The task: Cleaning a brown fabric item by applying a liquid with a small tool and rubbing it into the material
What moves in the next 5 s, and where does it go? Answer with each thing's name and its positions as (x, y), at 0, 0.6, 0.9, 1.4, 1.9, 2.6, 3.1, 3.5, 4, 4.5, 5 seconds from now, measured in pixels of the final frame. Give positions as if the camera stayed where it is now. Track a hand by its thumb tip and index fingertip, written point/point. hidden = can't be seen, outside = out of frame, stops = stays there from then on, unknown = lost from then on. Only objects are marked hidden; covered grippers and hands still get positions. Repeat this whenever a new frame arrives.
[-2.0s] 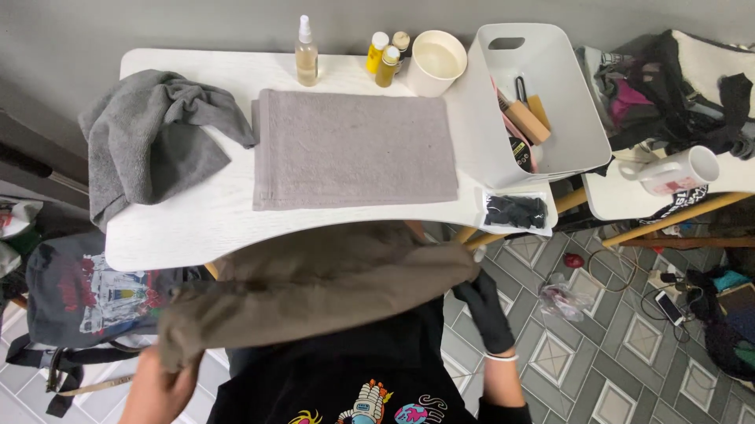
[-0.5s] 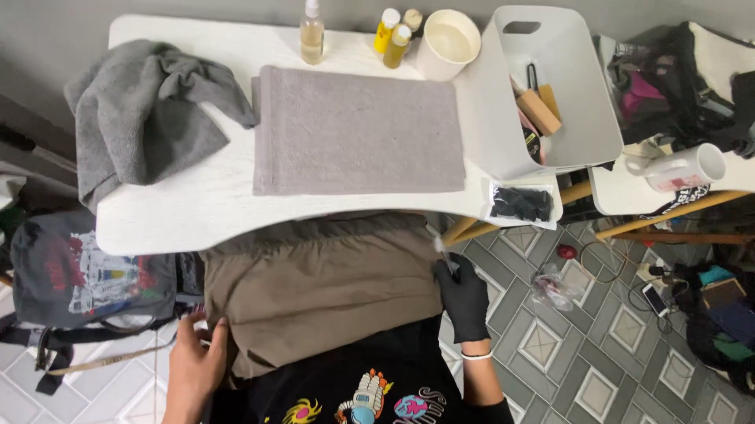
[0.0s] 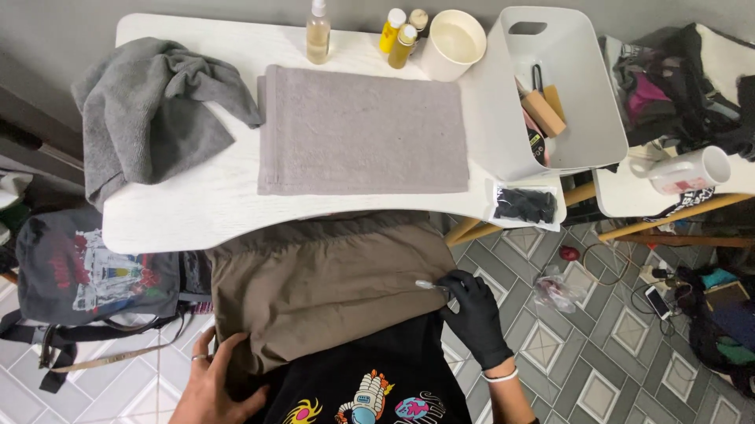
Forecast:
brown fabric shorts: (328, 292) (322, 269) (334, 250) (340, 238) (317, 243) (357, 297) (467, 303) (554, 343) (372, 220) (363, 224) (347, 239)
clear toothbrush: (432, 286) (506, 248) (539, 201) (545, 178) (521, 241) (469, 384) (461, 270) (457, 218) (454, 176) (450, 180) (444, 186)
left hand: (265, 394)/(244, 336) (190, 293)/(182, 276) (180, 229)/(170, 196) (175, 217)/(170, 195) (212, 231)/(206, 185) (371, 245)/(384, 222) (422, 328)/(470, 248) (476, 343)/(440, 293) (323, 166)/(301, 160) (309, 170)/(274, 171) (295, 190)/(239, 228)
right hand: (444, 307)/(440, 282) (497, 241)/(502, 236) (519, 204)/(528, 218) (516, 193)/(515, 196) (480, 204)/(485, 219) (409, 304)/(416, 294) unknown

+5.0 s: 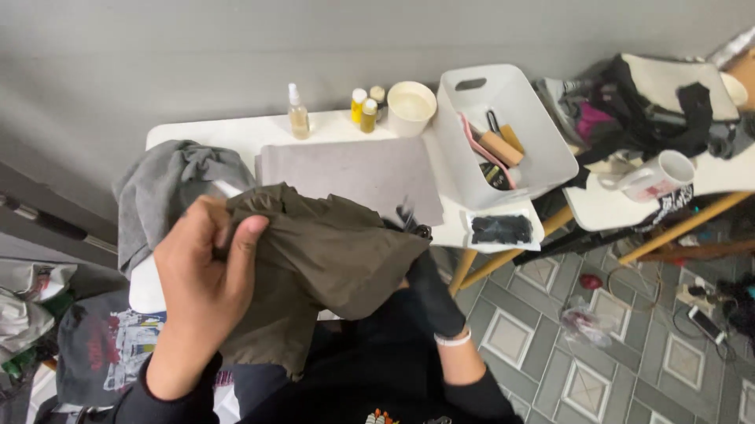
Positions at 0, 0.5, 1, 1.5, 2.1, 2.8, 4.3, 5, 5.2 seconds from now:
brown fabric shorts: (319, 261) (304, 268) (328, 254) (347, 241) (370, 300) (341, 231) (340, 234) stops
clear toothbrush: (407, 213) (417, 200) (453, 170) (626, 210) (484, 166) (424, 147) (360, 146) (363, 141) (364, 138)
left hand: (263, 218)/(222, 251) (270, 260)/(239, 217) (262, 241)/(223, 210) (230, 265)/(181, 216) (265, 335)/(269, 321) (281, 181)/(265, 174) (339, 212)/(302, 160) (306, 141)/(274, 114) (309, 119)/(270, 94)
right hand: (423, 222)/(408, 209) (396, 232)/(393, 234) (428, 186)/(421, 164) (535, 154)/(527, 143) (473, 289)/(460, 281) (418, 161)/(418, 157) (370, 165)/(371, 145) (376, 164)/(374, 146) (377, 165)/(375, 144)

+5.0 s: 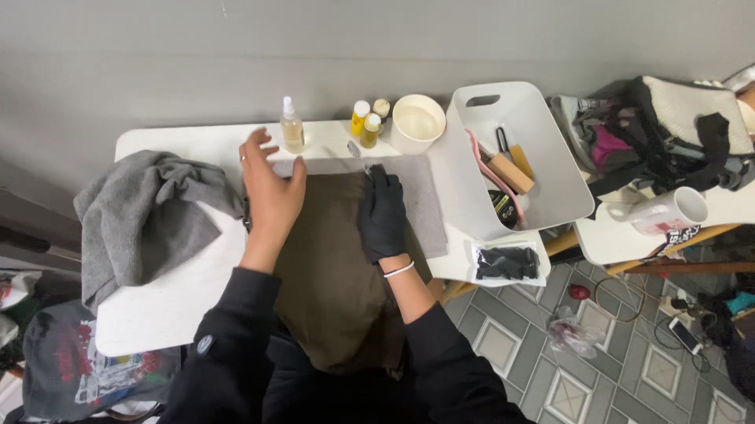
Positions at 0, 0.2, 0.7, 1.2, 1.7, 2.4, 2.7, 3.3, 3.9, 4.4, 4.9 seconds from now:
clear toothbrush: (361, 160) (361, 156) (365, 155) (383, 149) (411, 151) (406, 149) stops
clear spray bottle: (291, 128) (291, 128) (285, 119) (290, 204) (325, 207) (284, 208) (249, 220) (207, 236) (214, 232) (265, 230) (306, 209)
left hand: (297, 163)/(261, 133) (301, 136)/(257, 107) (295, 121)/(274, 97) (299, 185)/(277, 141) (332, 205)/(339, 173) (294, 194)/(298, 167) (261, 203)/(263, 175) (222, 227)/(219, 200) (228, 224)/(223, 196) (277, 222)/(281, 197) (317, 205)/(324, 180)
right hand: (374, 187)/(372, 166) (375, 187)/(374, 163) (377, 180)/(375, 161) (384, 176)/(383, 164) (407, 179)/(408, 167) (405, 178)/(404, 166) (403, 179)/(402, 166) stops

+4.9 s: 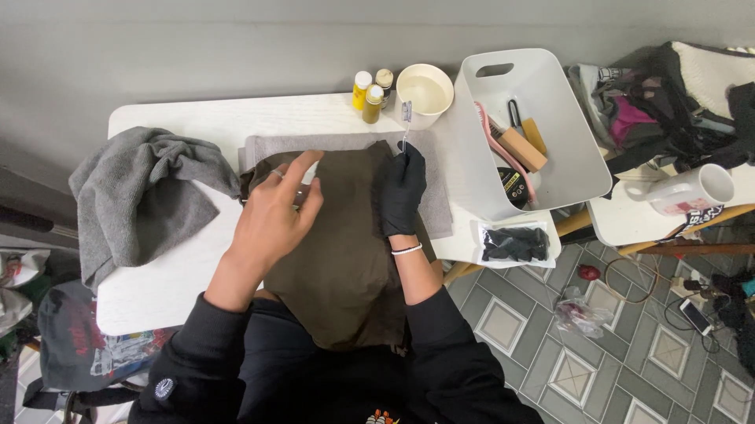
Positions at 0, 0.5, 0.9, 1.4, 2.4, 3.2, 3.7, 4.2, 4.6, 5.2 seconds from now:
clear toothbrush: (405, 124) (406, 125) (402, 124) (398, 125) (432, 97) (292, 173) (273, 190) (269, 205) (270, 203) (287, 201)
clear spray bottle: (303, 188) (264, 130) (211, 106) (218, 115) stops
left hand: (314, 183)/(321, 157) (287, 140)/(253, 83) (229, 110)/(180, 64) (264, 166)/(218, 137) (275, 206)/(233, 191) (254, 205)/(264, 200) (261, 225)/(265, 193) (275, 233)/(268, 198) (276, 225)/(269, 198) (275, 224)/(268, 201)
right hand: (406, 156)/(402, 144) (405, 158)/(402, 145) (405, 154)/(402, 139) (402, 158)/(401, 141) (444, 109)/(446, 109) (319, 173)/(303, 164) (304, 189)/(286, 187) (298, 190)/(281, 189) (301, 189)/(282, 187) (312, 188)/(300, 188)

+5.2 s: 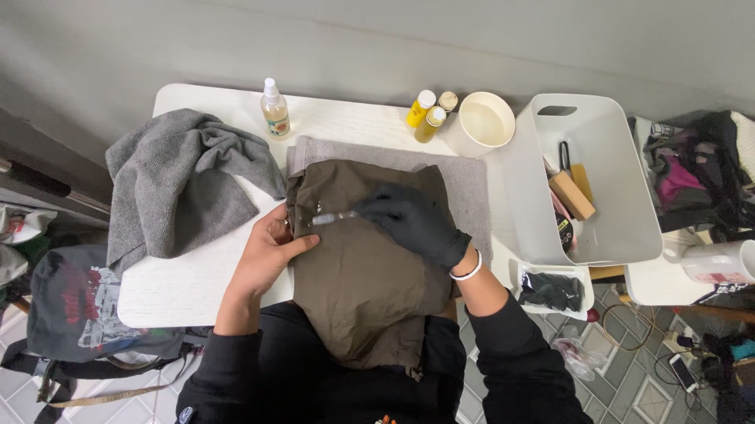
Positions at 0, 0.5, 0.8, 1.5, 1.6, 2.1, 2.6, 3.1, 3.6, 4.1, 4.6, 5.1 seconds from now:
clear toothbrush: (340, 216) (348, 206) (349, 218) (352, 206) (350, 209) (349, 212) (347, 203) (333, 217) (326, 200) (318, 207) (319, 217) (318, 202)
left hand: (319, 236)/(315, 210) (308, 198)/(294, 189) (309, 181)/(311, 188) (313, 181)/(318, 192) (312, 182)/(317, 192) (310, 179)/(315, 193) (308, 180)/(311, 194) (309, 179)/(314, 192) (306, 182)/(312, 191) (305, 175)/(311, 188) (301, 176)/(310, 188) (298, 178)/(307, 191)
right hand: (367, 207)/(354, 205) (372, 207)/(360, 205) (374, 210)/(363, 207) (373, 204)/(366, 204) (374, 205)/(365, 207) (374, 202)/(365, 204) (373, 203)/(363, 204) (361, 206)/(348, 206) (354, 202)/(342, 202) (349, 207)/(332, 207) (352, 204)/(332, 203) (350, 200)/(330, 197)

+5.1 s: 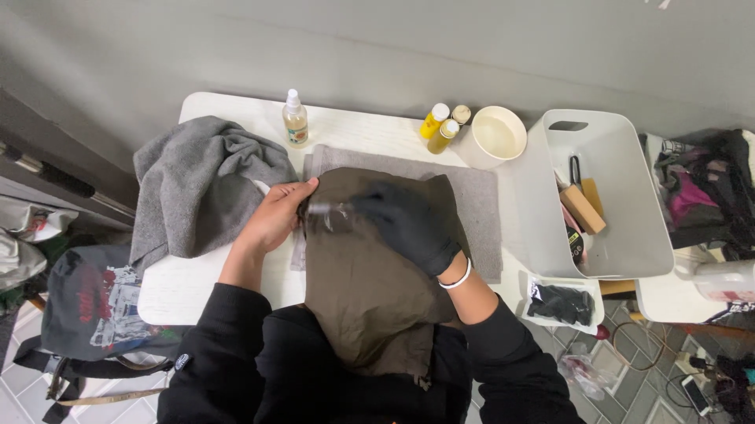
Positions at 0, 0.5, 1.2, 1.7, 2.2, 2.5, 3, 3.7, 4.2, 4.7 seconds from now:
clear toothbrush: (334, 207) (336, 204) (327, 215) (328, 211) (344, 202) (352, 213) (363, 213) (360, 189) (351, 202) (346, 190)
right hand: (366, 206)/(346, 202) (369, 207)/(346, 201) (362, 207)/(340, 204) (359, 199)/(345, 190) (375, 202)/(354, 199) (381, 208)/(365, 203) (388, 204)/(376, 201) (385, 193)/(372, 189) (378, 196)/(368, 191) (373, 196)/(359, 193)

